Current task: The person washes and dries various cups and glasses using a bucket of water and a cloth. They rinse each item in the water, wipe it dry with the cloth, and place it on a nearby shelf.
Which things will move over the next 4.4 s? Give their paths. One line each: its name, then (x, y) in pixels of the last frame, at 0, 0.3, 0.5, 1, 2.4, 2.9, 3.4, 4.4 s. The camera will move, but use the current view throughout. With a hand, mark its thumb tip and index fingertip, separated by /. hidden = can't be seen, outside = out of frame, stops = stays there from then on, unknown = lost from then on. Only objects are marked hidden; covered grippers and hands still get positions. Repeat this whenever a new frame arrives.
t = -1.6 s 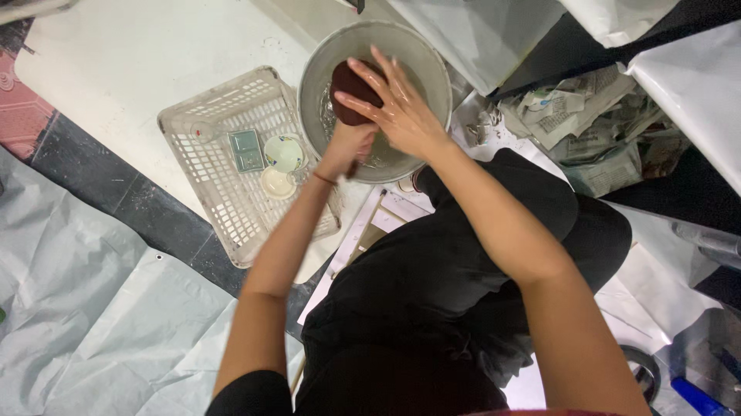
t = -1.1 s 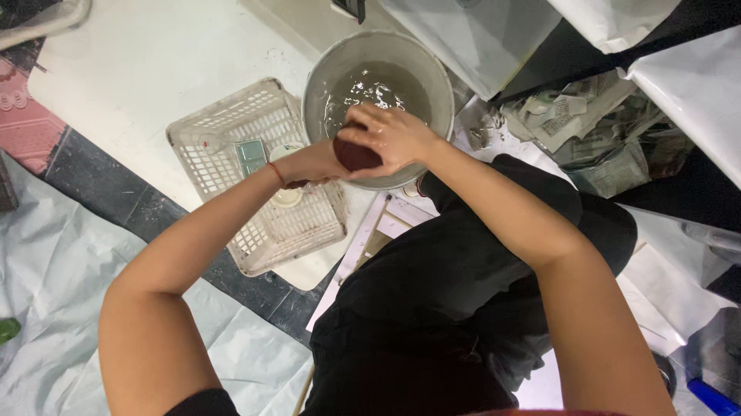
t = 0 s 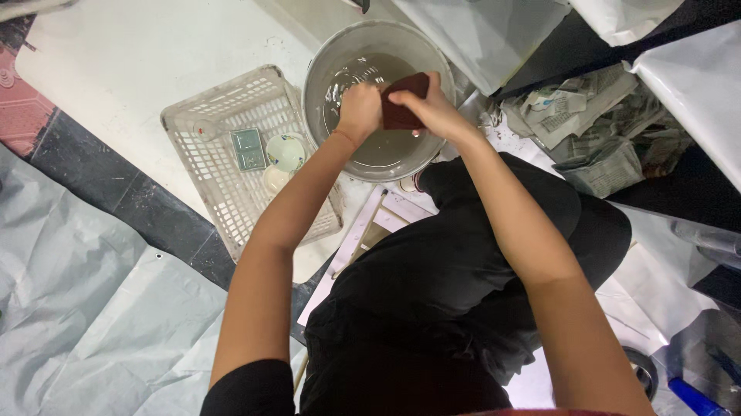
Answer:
dark red cloth: (404, 103) (386, 93) (374, 134) (393, 100) (382, 95) (402, 100) (448, 122) (364, 173)
blue patterned cup: hidden hidden hidden hidden (369, 103) (373, 136) (376, 138) (388, 121)
left hand: (380, 104)/(383, 93) (378, 136)/(390, 108) (370, 161)/(382, 138) (387, 118)/(376, 117) (406, 135)/(365, 68) (376, 145)/(378, 105) (353, 111)/(376, 117) (359, 95)/(398, 112)
right hand: (390, 98)/(416, 75) (382, 142)/(389, 63) (362, 142)/(357, 98) (388, 84)/(397, 80) (395, 69)/(392, 65) (441, 38)/(436, 48) (454, 181)/(474, 159) (418, 198)/(406, 196)

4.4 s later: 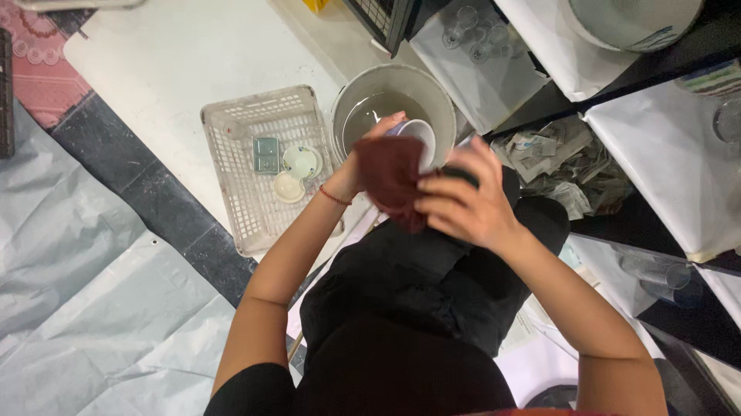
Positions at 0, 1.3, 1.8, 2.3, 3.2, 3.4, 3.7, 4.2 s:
dark red cloth: (391, 177) (429, 167) (440, 145) (433, 191) (437, 152) (451, 154) (463, 160) (509, 155)
blue patterned cup: (415, 142) (405, 163) (406, 163) (415, 166) (409, 170) (427, 164) (438, 156) (481, 151)
left hand: (394, 119)/(423, 136) (420, 141)/(412, 140) (421, 143)/(414, 149) (423, 159)/(420, 147) (407, 154)/(421, 152) (438, 151)/(429, 126) (440, 97)/(485, 125) (471, 187)/(467, 152)
right hand: (432, 206)/(426, 196) (416, 167)/(414, 160) (417, 183)/(416, 176) (439, 160)/(423, 164) (423, 178)/(453, 137) (441, 157)/(459, 135) (455, 150)/(467, 132) (493, 158)/(517, 148)

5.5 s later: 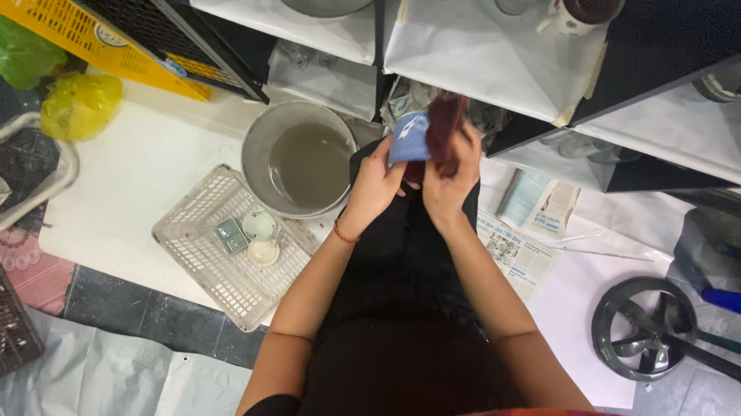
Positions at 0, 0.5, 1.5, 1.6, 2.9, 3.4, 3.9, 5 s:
dark red cloth: (443, 131) (457, 151) (513, 165) (517, 150) (335, 176) (314, 162) (354, 150) (325, 178)
blue patterned cup: (410, 138) (428, 183) (538, 68) (541, 56) (533, 15) (533, 15) (533, 15) hidden
left hand: (403, 159)/(402, 136) (407, 177)/(423, 154) (506, 69)/(501, 70) (515, 57)/(507, 62) (317, 180)/(324, 164) (324, 168)/(319, 154) (349, 161)/(349, 150) (291, 205)/(290, 194)
right hand: (424, 150)/(438, 130) (442, 156)/(454, 135) (490, 151)/(546, 105) (494, 135)/(548, 90) (356, 131)/(352, 129) (338, 168)/(337, 148) (381, 147)/(379, 136) (287, 207)/(280, 198)

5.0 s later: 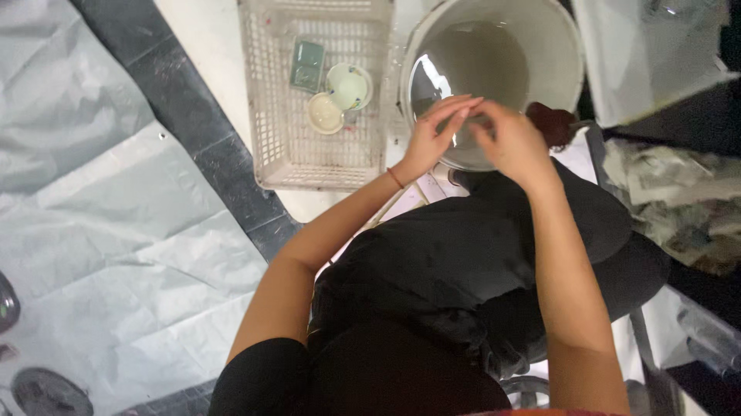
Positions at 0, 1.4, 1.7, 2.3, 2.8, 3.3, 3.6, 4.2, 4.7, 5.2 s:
clear drinking glass: hidden (357, 101) (372, 94) (458, 98) (446, 99) (455, 81) (466, 79) (452, 77) stops
left hand: (463, 111)/(473, 98) (312, 64)/(306, 51) (346, 90)/(352, 81) (454, 80)/(462, 68) (440, 79)/(446, 84) (460, 44)/(466, 49) (462, 47)/(461, 49) (463, 41)/(457, 38) (459, 55)/(449, 42) (465, 46)/(457, 38)
right hand: (474, 125)/(476, 105) (372, 99)/(357, 77) (375, 108)/(373, 73) (457, 113)/(474, 90) (448, 116)/(468, 94) (448, 91)/(478, 63) (456, 96)/(463, 87) (447, 83)/(447, 79) (473, 80)/(452, 79) (474, 82)/(464, 77)

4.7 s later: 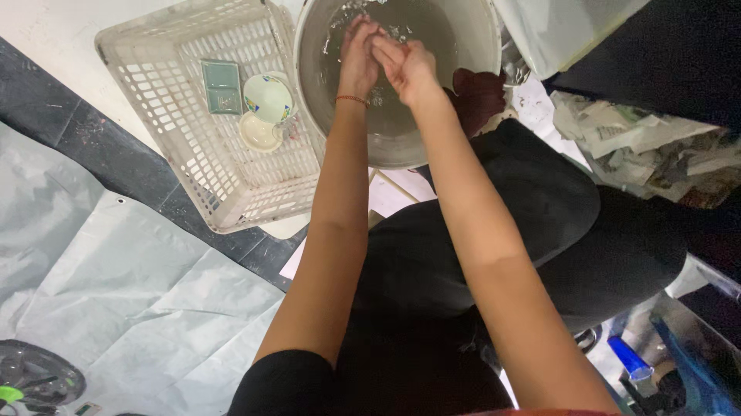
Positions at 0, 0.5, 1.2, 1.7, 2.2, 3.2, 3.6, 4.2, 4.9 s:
clear drinking glass: (373, 44) (378, 47) (374, 68) (376, 77) (373, 78) (381, 71) (379, 64) (375, 65) (398, 76)
left hand: (375, 18)/(362, 4) (375, 8)/outside (362, 32)/(378, 36) (344, 48)/(359, 46) (352, 47)/(370, 48) (377, 25)/(375, 27) (372, 22)/(374, 26) (372, 15)/(385, 13) (396, 41)/(404, 47)
right hand: (404, 38)/(381, 43) (402, 43)/(392, 39) (376, 61)/(384, 70) (391, 62)/(386, 61) (382, 98)/(362, 68) (378, 84)/(374, 64) (386, 68)/(373, 54) (391, 64)/(395, 61) (405, 65)/(413, 69)

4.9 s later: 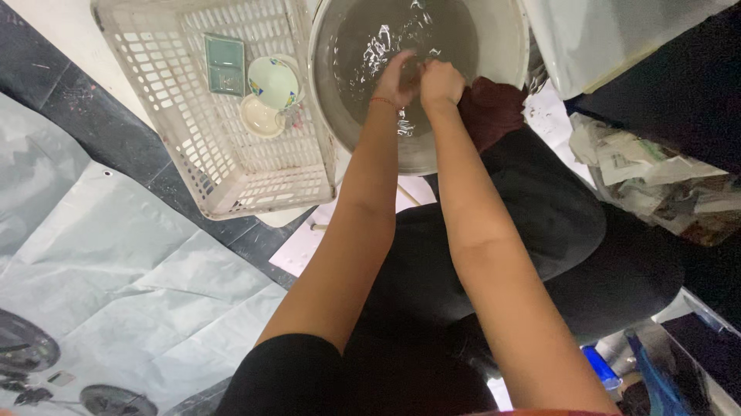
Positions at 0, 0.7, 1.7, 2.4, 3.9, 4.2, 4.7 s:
dark red cloth: (493, 110) (493, 110) (493, 110) (493, 110) (480, 97) (478, 90) (425, 108)
clear drinking glass: (412, 73) (412, 69) (415, 67) (421, 59) (391, 50) (384, 65) (394, 60)
left hand: (414, 37)/(422, 43) (413, 34)/(427, 45) (421, 60)/(411, 57) (421, 61)/(421, 59) (363, 16)/(392, 7) (360, 19)/(395, 28) (365, 6)/(406, 2)
right hand: (421, 62)/(428, 66) (426, 63)/(427, 70) (419, 47)/(424, 62) (437, 58)/(437, 63) (471, 103)/(488, 48) (491, 83)/(494, 55) (424, 61)/(436, 25)

